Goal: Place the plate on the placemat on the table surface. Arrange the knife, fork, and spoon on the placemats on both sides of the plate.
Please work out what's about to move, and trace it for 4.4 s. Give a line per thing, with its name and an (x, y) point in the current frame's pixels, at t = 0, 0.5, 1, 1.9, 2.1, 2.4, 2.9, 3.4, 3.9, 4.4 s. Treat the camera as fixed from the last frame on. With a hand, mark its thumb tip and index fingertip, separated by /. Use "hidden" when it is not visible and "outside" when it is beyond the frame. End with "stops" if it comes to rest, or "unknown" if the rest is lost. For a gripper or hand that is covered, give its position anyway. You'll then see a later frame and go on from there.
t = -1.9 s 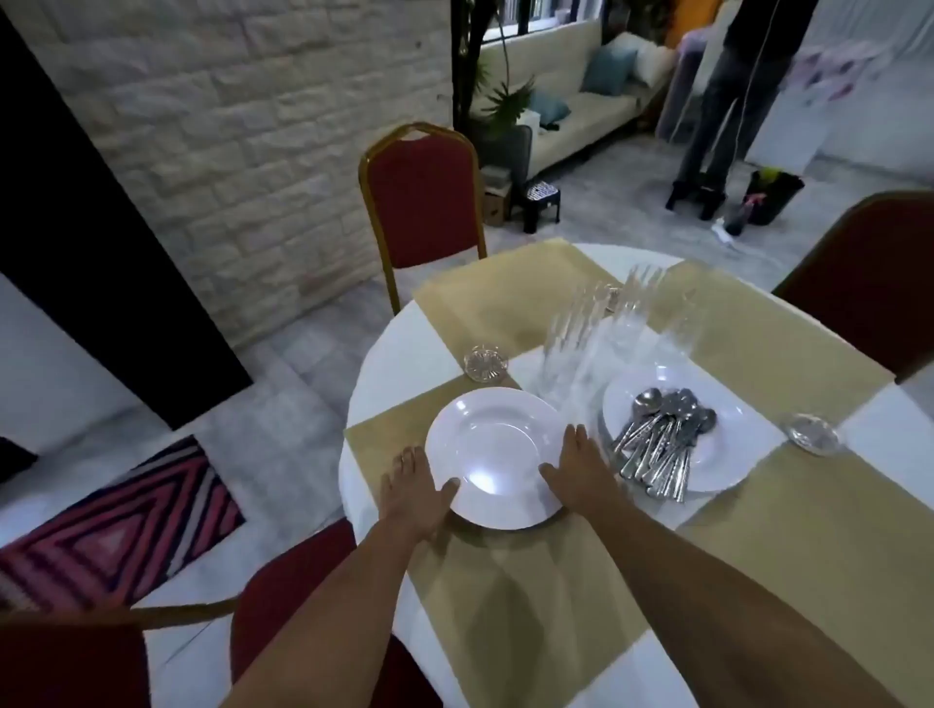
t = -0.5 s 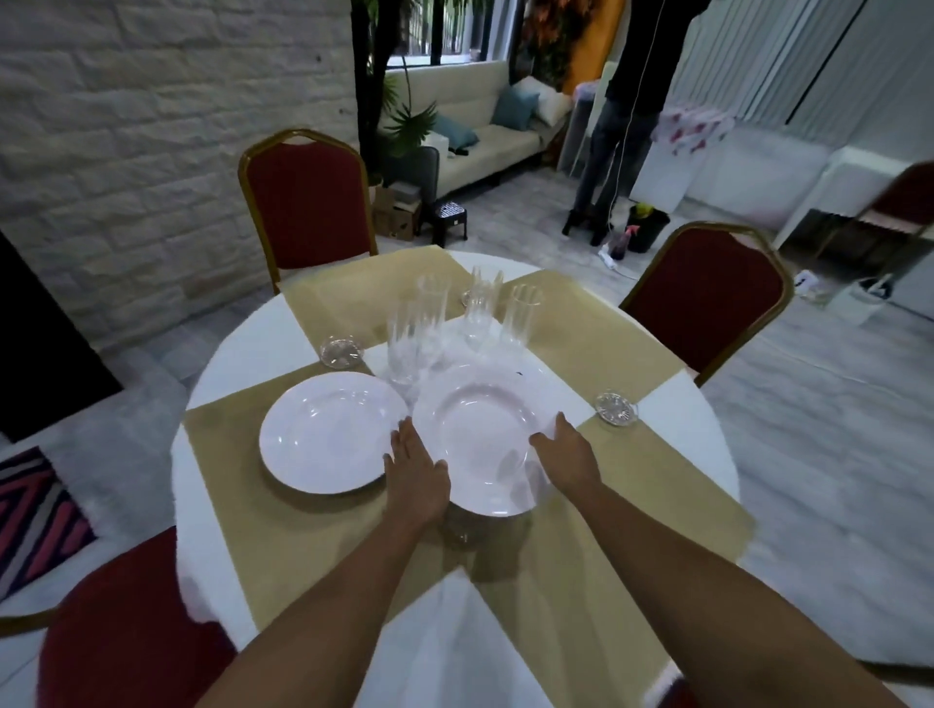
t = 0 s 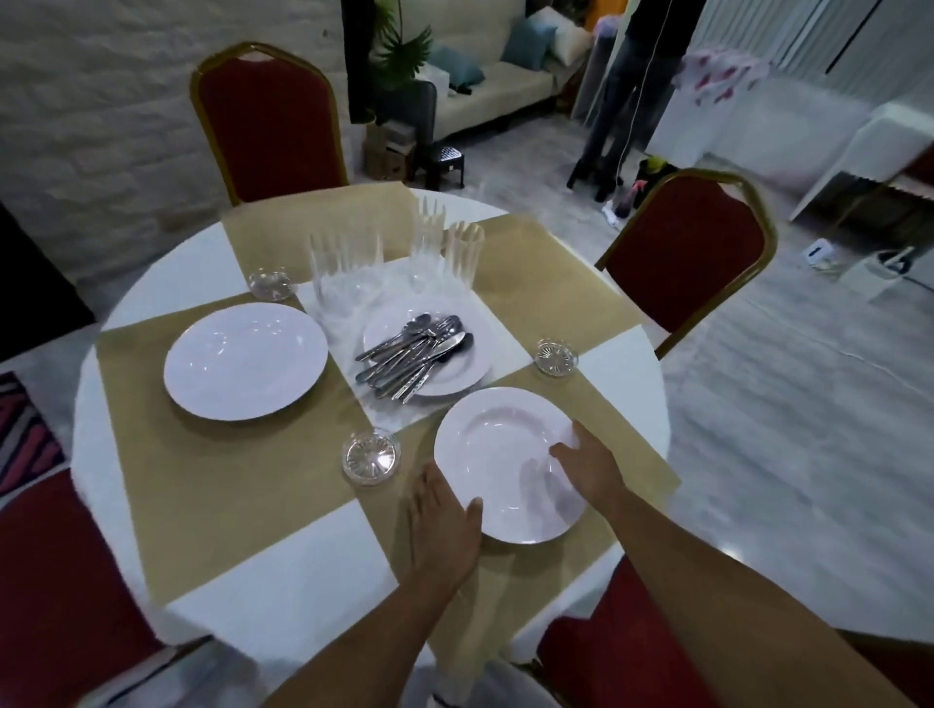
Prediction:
white dinner plate: (512, 464) (512, 475) (524, 463) (563, 441) (562, 443) (564, 443) stops
left hand: (474, 496)/(425, 460) (479, 488)/(424, 456) (504, 475)/(452, 442) (559, 455)/(497, 424) (553, 458)/(496, 426) (522, 444)/(474, 414) (413, 380)/(403, 355) (392, 341)/(386, 331) (392, 342)/(394, 349) (394, 346)/(388, 351)
right hand: (553, 447)/(567, 425) (548, 465)/(568, 424) (556, 455)/(578, 411) (585, 427)/(604, 394) (583, 427)/(602, 394) (585, 420)/(600, 393) (509, 393)/(507, 403) (431, 350)/(433, 362) (426, 352)/(428, 367) (437, 354)/(436, 374)

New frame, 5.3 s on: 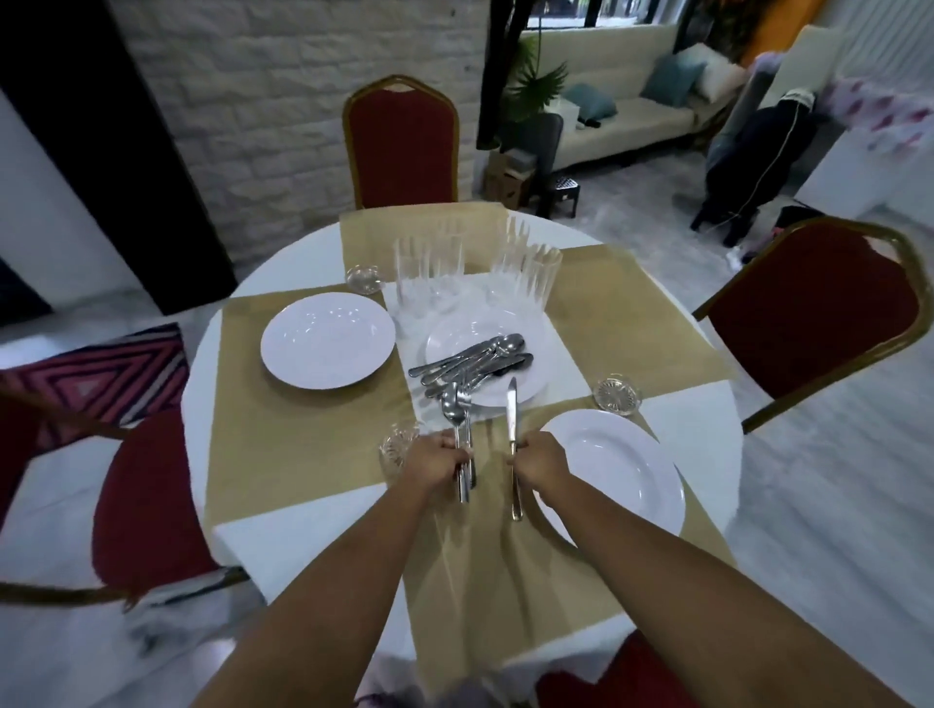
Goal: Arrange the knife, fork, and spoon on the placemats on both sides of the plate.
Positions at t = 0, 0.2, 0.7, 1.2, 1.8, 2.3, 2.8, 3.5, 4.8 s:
steel table knife: (514, 448) (517, 481) (505, 516) (512, 524) (527, 525) stops
steel fork: (467, 438) (471, 472) (466, 516) (465, 519) (466, 519) (467, 520) (467, 522) (470, 538) (487, 531)
steel spoon: (458, 445) (463, 489) (458, 534) (458, 533) (459, 534) (460, 535) (461, 536) (459, 554) (458, 536)
left hand: (472, 455)/(466, 458) (478, 498)/(472, 503) (477, 539)/(476, 550) (479, 539)/(476, 545) (477, 538)/(474, 543) (479, 539)/(472, 542) (479, 543)/(477, 546) (481, 576)/(475, 577) (460, 547)/(461, 541)
right hand: (516, 460)/(509, 460) (529, 490)/(526, 503) (517, 524)/(509, 533) (523, 547)/(510, 530) (539, 554)/(527, 518) (542, 560)/(530, 524) (544, 560)/(531, 526) (479, 538)/(477, 538) (491, 522)/(488, 494)

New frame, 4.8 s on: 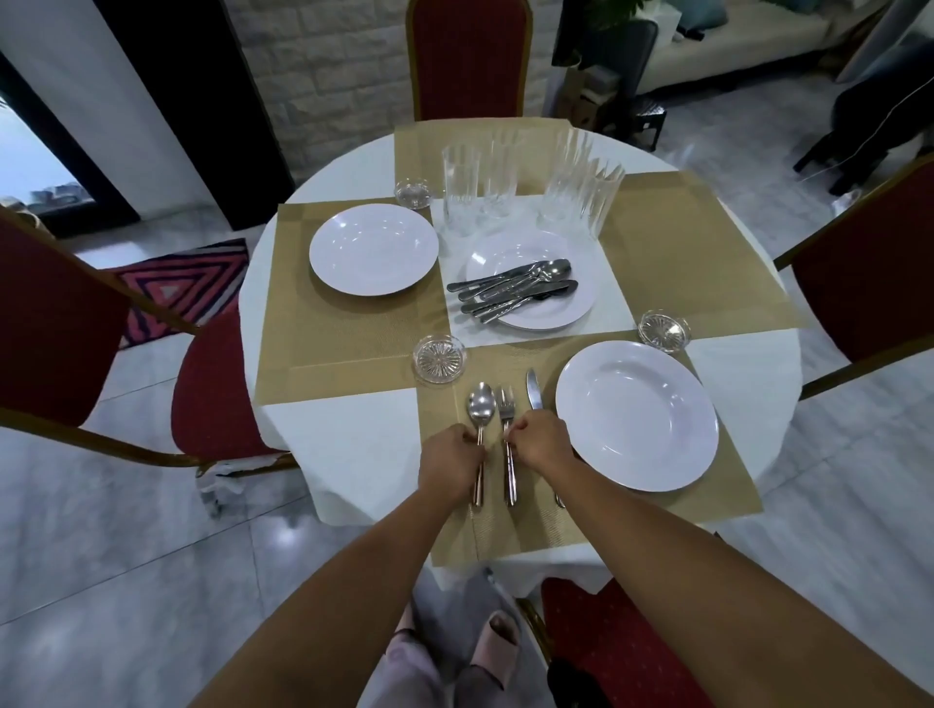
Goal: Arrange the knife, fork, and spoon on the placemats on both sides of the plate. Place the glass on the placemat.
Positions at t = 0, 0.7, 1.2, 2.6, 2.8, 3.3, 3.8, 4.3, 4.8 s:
left hand: (478, 450)/(480, 446) (494, 473)/(490, 431) (502, 476)/(492, 425) (503, 483)/(493, 430) (488, 468)/(485, 427) (396, 362)/(387, 333) (397, 338)/(385, 322) (398, 341)/(386, 316) (397, 337)/(385, 310)
right hand: (511, 435)/(513, 410) (509, 450)/(504, 456) (513, 453)/(503, 458) (517, 451)/(513, 456) (530, 439)/(521, 448) (472, 317)/(466, 320) (421, 216)/(471, 200) (443, 197)/(478, 195) (448, 196)/(472, 198)

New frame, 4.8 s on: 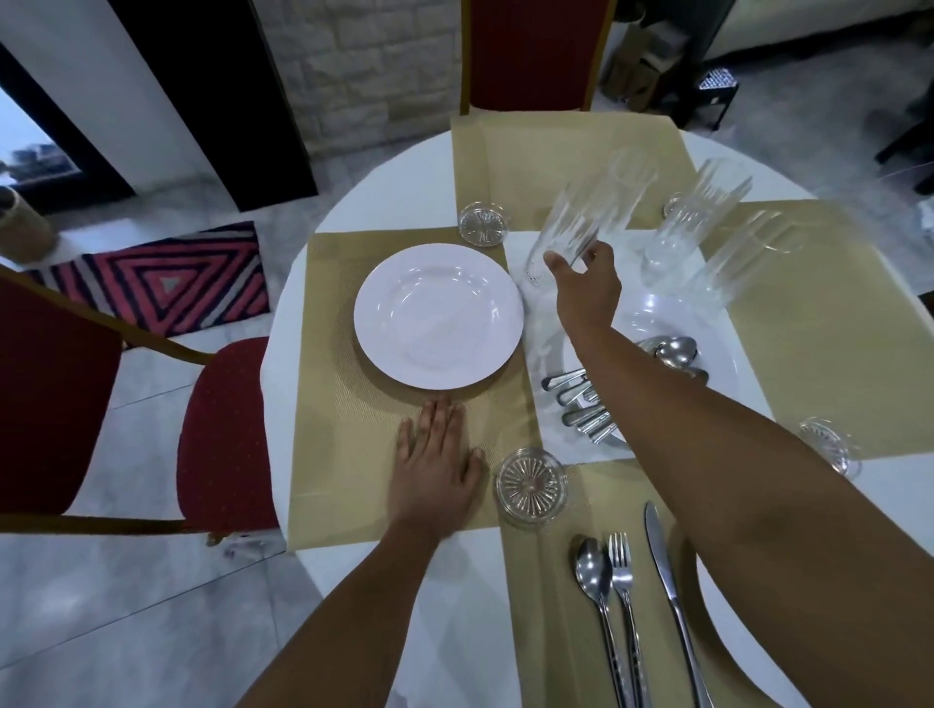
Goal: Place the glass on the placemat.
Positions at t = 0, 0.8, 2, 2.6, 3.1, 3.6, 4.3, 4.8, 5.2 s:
tall clear drinking glass: (565, 236) (732, 413) (908, 437) (910, 447) (899, 442) (897, 441) (889, 446) stops
left hand: (474, 451)/(454, 405) (540, 579)/(503, 529) (587, 619)/(543, 559) (585, 614)/(544, 558) (586, 615)/(543, 557) (584, 615)/(542, 558) (580, 611)/(541, 558) (549, 624)/(502, 564) (425, 635)/(379, 575)
right hand: (549, 255)/(577, 255) (706, 440)/(738, 413) (891, 453)/(920, 445) (884, 468)/(912, 462) (867, 468)/(904, 459) (860, 466)/(900, 459) (848, 536)/(883, 497) (677, 590)/(684, 540) (536, 592)/(556, 536)

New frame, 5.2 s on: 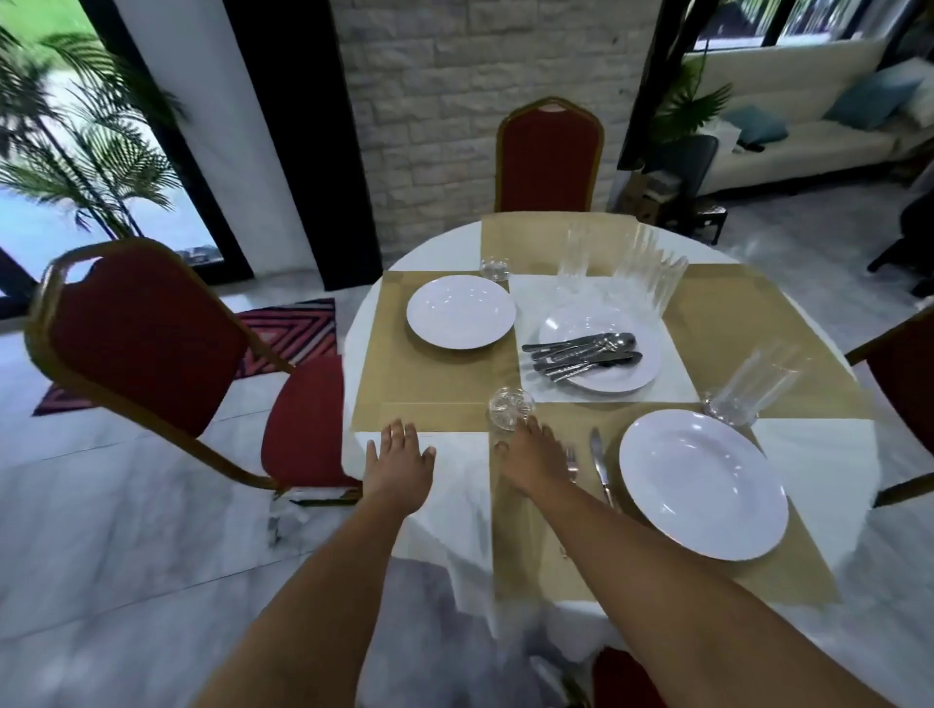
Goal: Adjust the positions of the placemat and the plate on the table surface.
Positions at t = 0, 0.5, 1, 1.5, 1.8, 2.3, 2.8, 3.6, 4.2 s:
white dinner plate: (461, 311) (461, 311) (461, 311) (461, 311) (455, 312) (460, 319) (452, 335) (443, 354) (443, 357)
left hand: (428, 445)/(405, 420) (318, 426)/(309, 399) (334, 370)/(328, 347) (386, 321)/(382, 304) (412, 301)/(414, 283) (423, 298)/(438, 275) (417, 309)/(439, 285) (411, 322)/(435, 300) (413, 326)/(436, 305)
right hand: (500, 441)/(518, 422) (397, 428)/(427, 415) (405, 381)/(436, 372) (450, 337)/(487, 332) (462, 328)/(504, 329) (464, 329)/(504, 333) (448, 352)/(488, 359) (437, 375)/(475, 383) (435, 379)/(473, 388)

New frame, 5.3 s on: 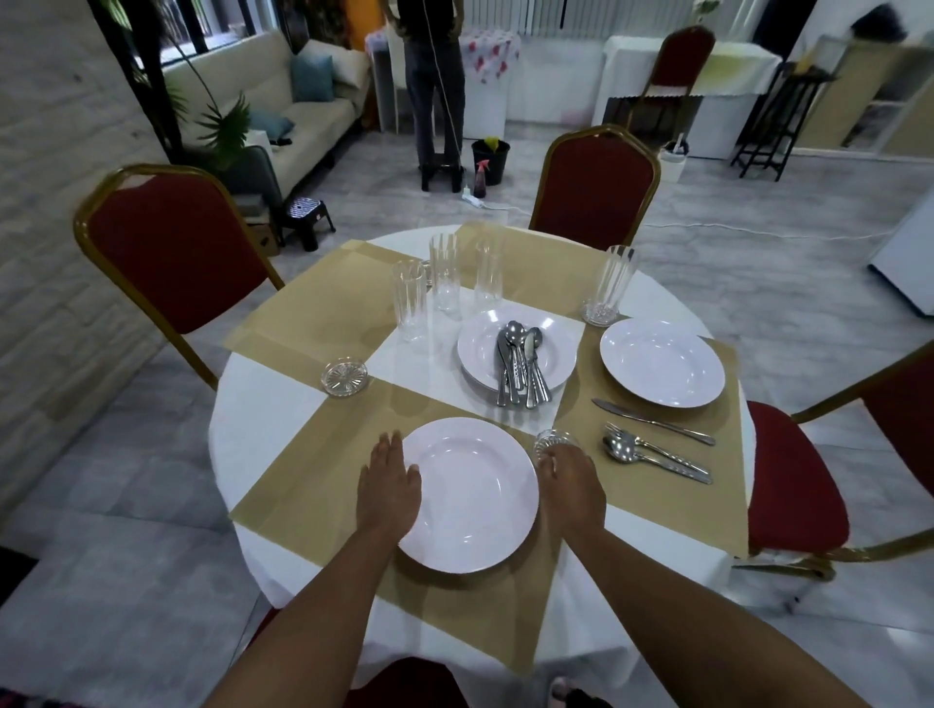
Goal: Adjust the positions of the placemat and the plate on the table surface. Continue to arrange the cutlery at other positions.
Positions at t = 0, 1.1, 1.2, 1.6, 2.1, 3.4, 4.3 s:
steel table knife: hidden (534, 362) (535, 362) (544, 367) (552, 359) stops
left hand: (410, 462)/(392, 428) (506, 363)/(492, 365) (506, 362)/(493, 364) (520, 355)/(509, 354) (509, 352)/(510, 360) (511, 346)/(505, 342) (506, 354)/(508, 357)
right hand: (551, 456)/(544, 456) (528, 357)/(534, 363) (531, 358)/(535, 362) (544, 360)/(547, 368) (553, 353)/(553, 364) stops

